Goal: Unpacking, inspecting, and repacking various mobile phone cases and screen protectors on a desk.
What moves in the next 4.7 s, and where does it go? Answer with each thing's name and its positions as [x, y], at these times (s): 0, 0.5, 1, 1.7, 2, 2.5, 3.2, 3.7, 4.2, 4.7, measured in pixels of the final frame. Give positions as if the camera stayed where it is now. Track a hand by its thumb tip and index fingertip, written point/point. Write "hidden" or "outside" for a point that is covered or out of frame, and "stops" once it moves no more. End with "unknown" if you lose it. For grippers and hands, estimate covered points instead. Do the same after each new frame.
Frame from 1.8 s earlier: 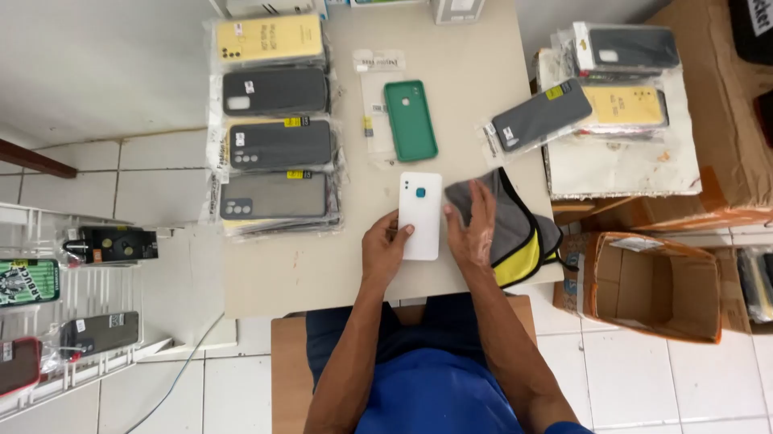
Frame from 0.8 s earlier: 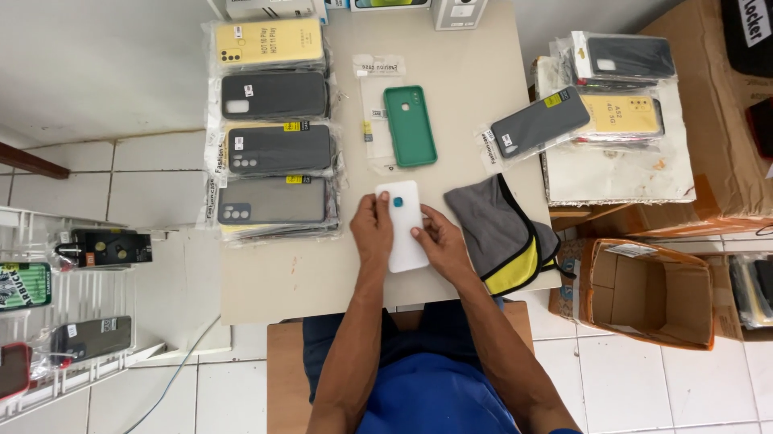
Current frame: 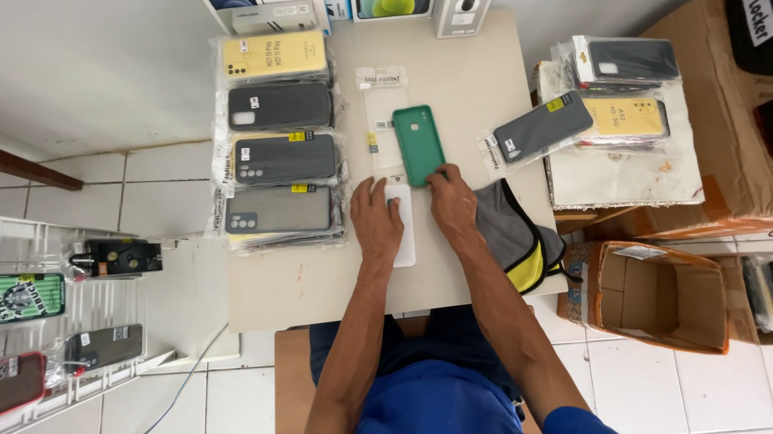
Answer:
green floral phone case: [419, 146] [425, 152] [424, 151] [422, 156] [427, 156] [428, 154] [425, 154] [432, 158] [437, 149] [440, 166]
gray and yellow cleaning cloth: [513, 237] [521, 237] [476, 179] [473, 169] [492, 189] [494, 176] [481, 165] [494, 206] [509, 220] [509, 219]
left hand: [395, 200]/[383, 180] [426, 196]/[422, 191] [424, 198]/[418, 194] [425, 196]/[417, 193] [428, 196]/[417, 193] [428, 194]/[416, 193] [426, 193]/[418, 193] [423, 197]/[416, 189] [444, 188]/[444, 188] [428, 201]/[427, 196]
right hand: [432, 182]/[430, 180] [469, 206]/[467, 197] [412, 153]/[415, 142] [413, 138]/[410, 134] [432, 172]/[423, 172] [436, 157]/[433, 154] [423, 132]/[418, 133] [465, 157]/[464, 149] [499, 178]/[501, 169] [500, 178]/[499, 169]

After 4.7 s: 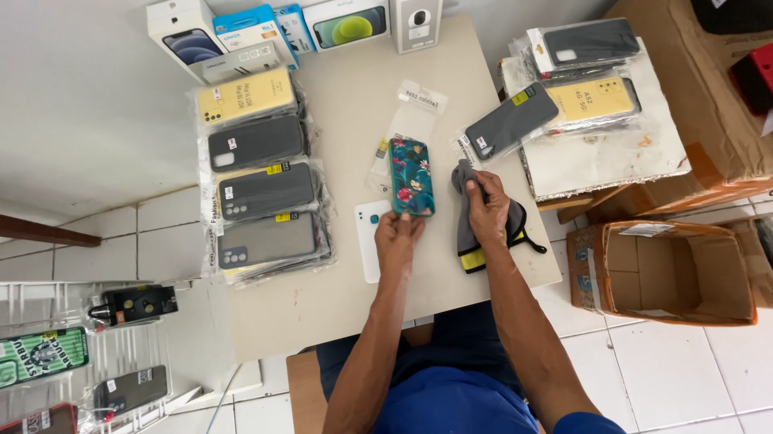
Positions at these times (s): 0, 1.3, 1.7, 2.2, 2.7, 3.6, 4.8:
white phone-shaped insert: [371, 241] [371, 241] [371, 241] [371, 241] [371, 241] [353, 249] [370, 223]
green floral phone case: [412, 177] [409, 183] [410, 184] [418, 185] [416, 184] [386, 195] [395, 192]
gray and yellow cleaning cloth: [486, 218] [444, 168] [447, 181] [476, 245] stops
left hand: [404, 212]/[404, 208] [424, 222]/[415, 204] [422, 222]/[396, 195] [418, 228]/[399, 196] [393, 222]/[379, 204] [392, 248]/[344, 219] [376, 200]/[400, 210]
right hand: [471, 180]/[470, 171] [400, 147]/[396, 139] [405, 174]/[398, 174] [432, 222]/[421, 224] [428, 210]/[453, 198] [410, 211]/[414, 208] [407, 241]/[408, 220]

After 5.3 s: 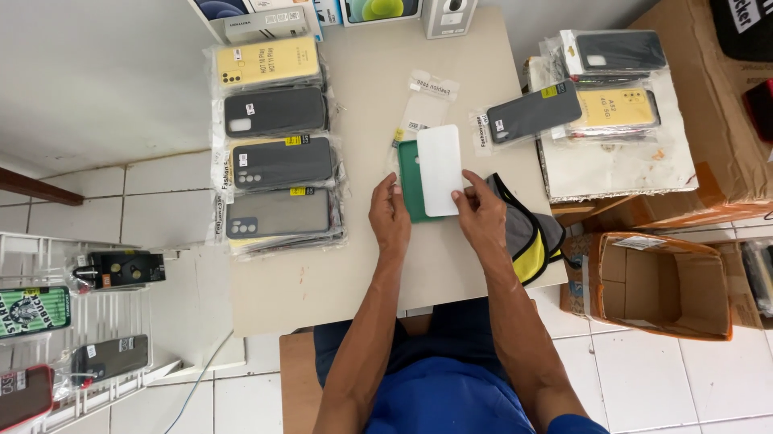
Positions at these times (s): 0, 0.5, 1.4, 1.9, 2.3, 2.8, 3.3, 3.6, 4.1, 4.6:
white phone-shaped insert: [441, 170] [422, 180] [420, 179] [413, 175] [411, 173] [421, 176] [475, 196] [444, 231] [431, 228] [428, 231]
green floral phone case: [415, 182] [421, 179] [420, 179] [413, 175] [411, 174] [420, 176] [475, 198] [444, 231] [431, 228] [427, 234]
clear plastic packaging sleeve: [422, 115] [422, 115] [422, 115] [422, 115] [422, 115] [422, 115] [420, 121] [416, 122] [409, 124] [428, 142]
left hand: [394, 188]/[394, 174] [408, 195]/[404, 180] [412, 197]/[403, 179] [410, 204]/[398, 187] [410, 212]/[396, 187] [396, 190]/[397, 183] [400, 168]/[398, 154] [393, 162]/[393, 161] [393, 155]/[391, 159] [415, 167]/[414, 169]
right hand: [456, 191]/[463, 173] [435, 197]/[441, 180] [432, 201]/[440, 184] [432, 194]/[432, 184] [427, 204]/[425, 192] [440, 206]/[441, 192] [496, 225]/[496, 214] [482, 242]/[472, 228] [465, 234]/[470, 223] [427, 187]/[423, 179]

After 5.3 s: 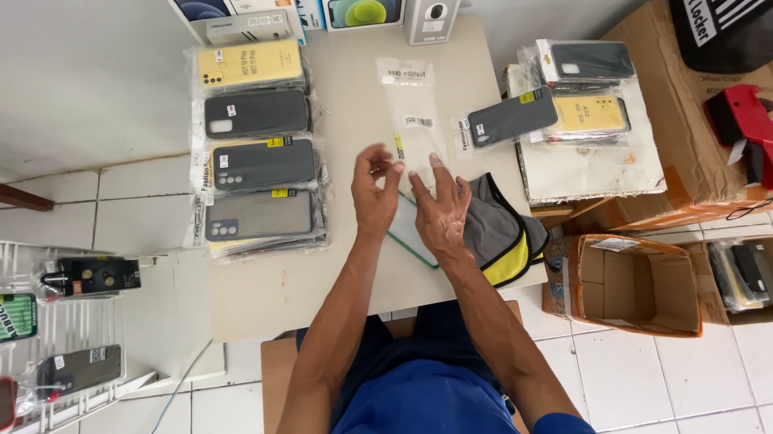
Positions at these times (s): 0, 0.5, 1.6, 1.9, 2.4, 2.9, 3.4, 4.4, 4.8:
white phone-shaped insert: [409, 229] hidden [436, 233] [418, 225] [408, 214] [401, 210] [390, 200] [373, 155] [374, 147]
green floral phone case: [411, 230] [411, 230] [435, 233] [417, 225] [407, 215] [400, 210] [389, 200] [372, 156] [374, 147]
clear plastic packaging sleeve: [413, 121] [383, 135] [361, 144] [361, 144] [353, 143] [355, 143] [364, 150] [369, 146] [373, 146]
left hand: [402, 164]/[385, 147] [385, 153]/[409, 141] [358, 154]/[384, 139] [363, 160]/[386, 142] [357, 161]/[381, 146] [351, 160]/[382, 145] [347, 158]/[386, 149] [340, 147]/[385, 145] [343, 143]/[387, 142]
right hand: [418, 187]/[412, 174] [405, 205]/[394, 189] [434, 270]/[456, 214] [417, 260]/[440, 207] [406, 245]/[427, 201] [399, 238]/[418, 197] [396, 245]/[412, 207] [387, 190]/[389, 164] [408, 166]/[401, 156]

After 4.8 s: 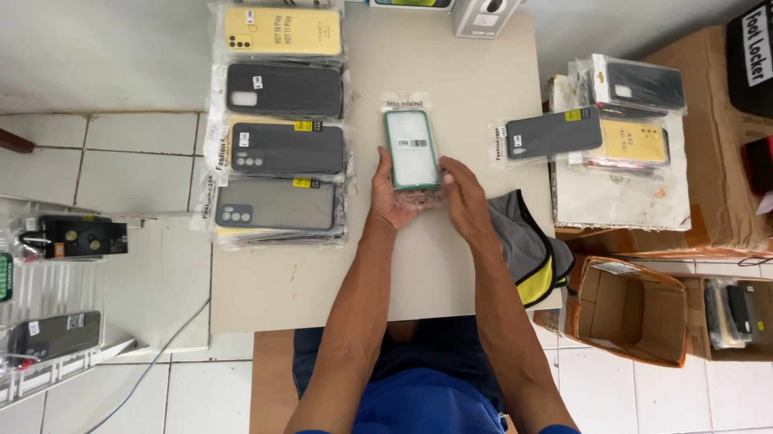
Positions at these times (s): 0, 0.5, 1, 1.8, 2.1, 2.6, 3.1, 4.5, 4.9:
gray and yellow cleaning cloth: [525, 246] [525, 246] [525, 246] [525, 246] [525, 246] [525, 246] [525, 246] [508, 238] [462, 168]
left hand: [381, 141]/[427, 146] [373, 147]/[424, 150] [397, 223]/[400, 189] [396, 194]/[401, 190] [399, 189]/[398, 187] [397, 181]/[396, 186] [399, 201]/[392, 187] [449, 225]/[435, 191] [444, 227]/[434, 193]
right hand: [446, 175]/[438, 162] [434, 192]/[433, 178] [429, 199]/[429, 185] [439, 194]/[434, 192] [439, 188]/[441, 184] [439, 186]/[437, 184] [429, 206]/[438, 186] [467, 209]/[480, 192] [401, 146]/[396, 139]

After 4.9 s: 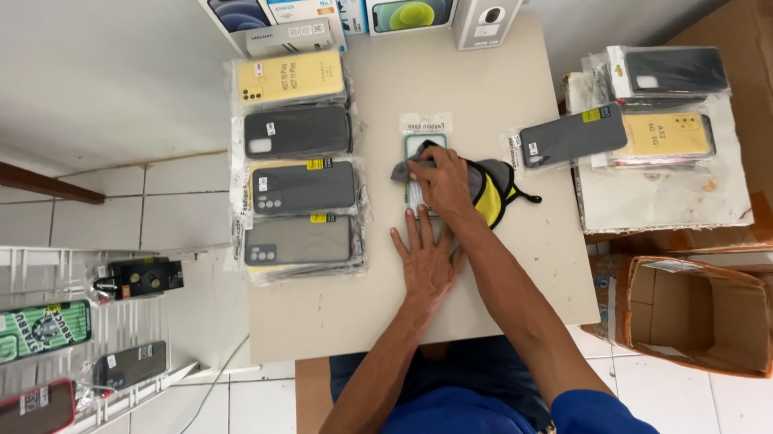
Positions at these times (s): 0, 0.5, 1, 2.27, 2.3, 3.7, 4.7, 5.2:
white phone-shaped insert: [418, 178] [418, 178] [436, 180] hidden hidden hidden hidden hidden
green floral phone case: [420, 176] [420, 176] [433, 178] [440, 198] stops
clear plastic packaging sleeve: [422, 164] [422, 164] [432, 168] [439, 190] stops
gray and yellow cleaning cloth: [476, 187] [486, 171] [558, 276] [541, 273] [540, 274] [501, 192] [497, 202] [488, 210]
left hand: [462, 249]/[450, 215] [463, 243]/[448, 212] [428, 214]/[433, 217] [443, 263]/[441, 243] [440, 260]/[438, 238] [446, 255]/[446, 238] [429, 251]/[443, 242] [438, 246]/[441, 243]
right hand: [411, 172]/[406, 165] [437, 130]/[437, 119] [500, 239]/[504, 225] [485, 223]/[488, 213] [486, 222]/[488, 212] [443, 158]/[438, 151] [436, 154]/[435, 149] [435, 154]/[434, 149]

